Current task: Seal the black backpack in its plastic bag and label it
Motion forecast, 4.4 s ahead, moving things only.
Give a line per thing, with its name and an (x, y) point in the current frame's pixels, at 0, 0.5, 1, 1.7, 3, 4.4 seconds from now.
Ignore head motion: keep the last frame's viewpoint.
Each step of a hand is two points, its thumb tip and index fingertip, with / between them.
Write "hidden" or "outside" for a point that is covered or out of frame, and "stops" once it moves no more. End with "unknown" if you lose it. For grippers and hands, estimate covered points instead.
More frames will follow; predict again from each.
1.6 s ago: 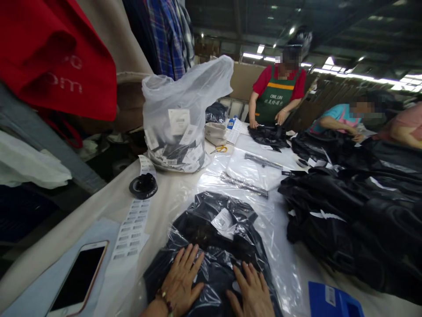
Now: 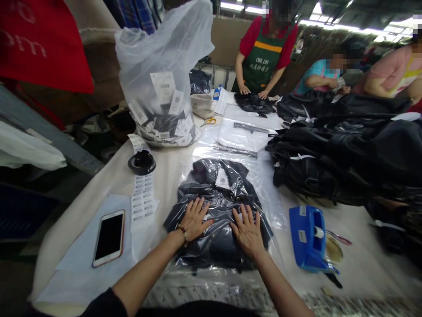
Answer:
left hand: (211, 222)/(209, 204) (203, 248)/(213, 230) (199, 259)/(213, 231) (197, 257)/(219, 246) (198, 269)/(219, 247) (222, 271)/(221, 276)
right hand: (231, 224)/(233, 210) (245, 232)/(244, 217) (268, 263)/(274, 248) (280, 282)/(277, 281) (241, 293)/(231, 289) (266, 288)/(254, 279)

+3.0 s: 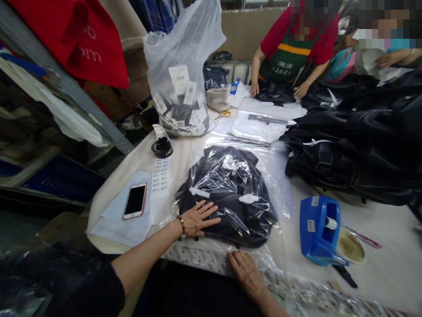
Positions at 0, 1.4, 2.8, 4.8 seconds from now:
left hand: (200, 236)/(219, 220) (219, 237)/(218, 242) (222, 236)/(223, 239) (221, 235)/(238, 238)
right hand: (235, 261)/(227, 256) (259, 259)/(249, 251) (264, 241)/(270, 249) (341, 282)/(333, 281)

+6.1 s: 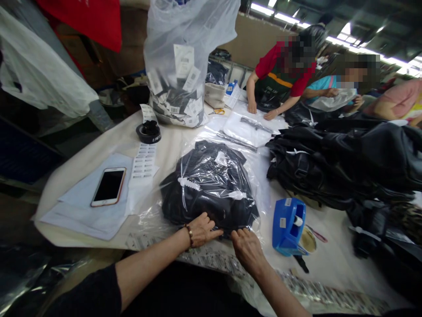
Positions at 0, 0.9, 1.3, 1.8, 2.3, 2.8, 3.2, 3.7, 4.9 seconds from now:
left hand: (213, 234)/(222, 232) (213, 234)/(217, 231) (213, 233)/(218, 231) (214, 233)/(218, 230) (213, 235)/(218, 231) (174, 234)/(180, 229) (160, 233)/(163, 236) (161, 230)/(167, 228) (152, 227)/(149, 231)
right hand: (239, 238)/(234, 242) (227, 231)/(233, 234) (240, 232)/(235, 234) (238, 229)/(241, 228) (227, 231)/(223, 230) (228, 230)/(223, 229) (227, 230)/(223, 230) (226, 230)/(223, 230) (223, 230)/(223, 233)

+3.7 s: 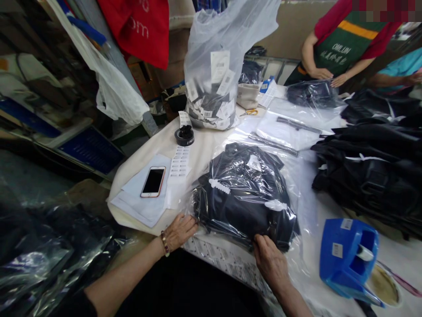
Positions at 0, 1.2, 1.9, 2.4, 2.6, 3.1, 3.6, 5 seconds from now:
left hand: (192, 228)/(197, 227) (184, 223)/(182, 226) (206, 214)/(206, 216) (196, 231)/(201, 227) (194, 228)/(195, 230) (191, 231)/(195, 232) (191, 228)/(190, 231) (194, 219)/(192, 224)
right hand: (258, 242)/(254, 242) (255, 241)/(255, 245) (253, 239)/(254, 243) (251, 238)/(252, 241) (252, 238)/(252, 241) (252, 239)/(252, 242) (237, 241)/(234, 237) (223, 231)/(220, 226)

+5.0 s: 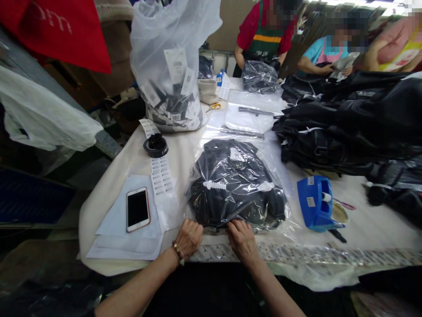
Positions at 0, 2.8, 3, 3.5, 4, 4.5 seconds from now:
left hand: (201, 230)/(200, 236) (201, 228)/(201, 234) (202, 229)/(201, 233) (201, 228)/(201, 230) (200, 225)/(200, 227) (199, 249)/(208, 234)
right hand: (232, 228)/(227, 225) (258, 257)/(257, 255) (218, 254)/(220, 261) (207, 246)/(211, 252) (204, 253)/(204, 255) (208, 249)/(206, 250)

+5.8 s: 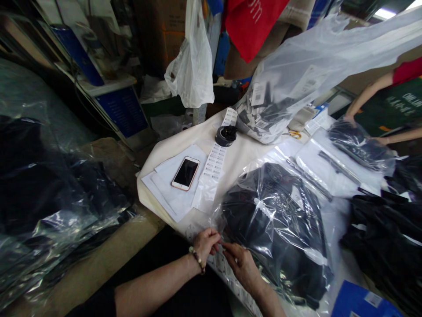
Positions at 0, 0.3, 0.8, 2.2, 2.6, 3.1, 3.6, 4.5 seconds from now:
left hand: (221, 237)/(218, 239) (222, 236)/(218, 239) (221, 236)/(221, 243) (217, 242)/(220, 250) (230, 255)/(242, 265) (228, 247)/(234, 255) (228, 248)/(225, 249) (234, 240)/(229, 242)
right hand: (225, 251)/(219, 249) (229, 250)/(224, 256) (238, 252)/(232, 261) (236, 275)/(232, 282) (235, 282)/(233, 291) (237, 288)/(234, 297) (242, 285)/(239, 296) (240, 248)/(237, 256)

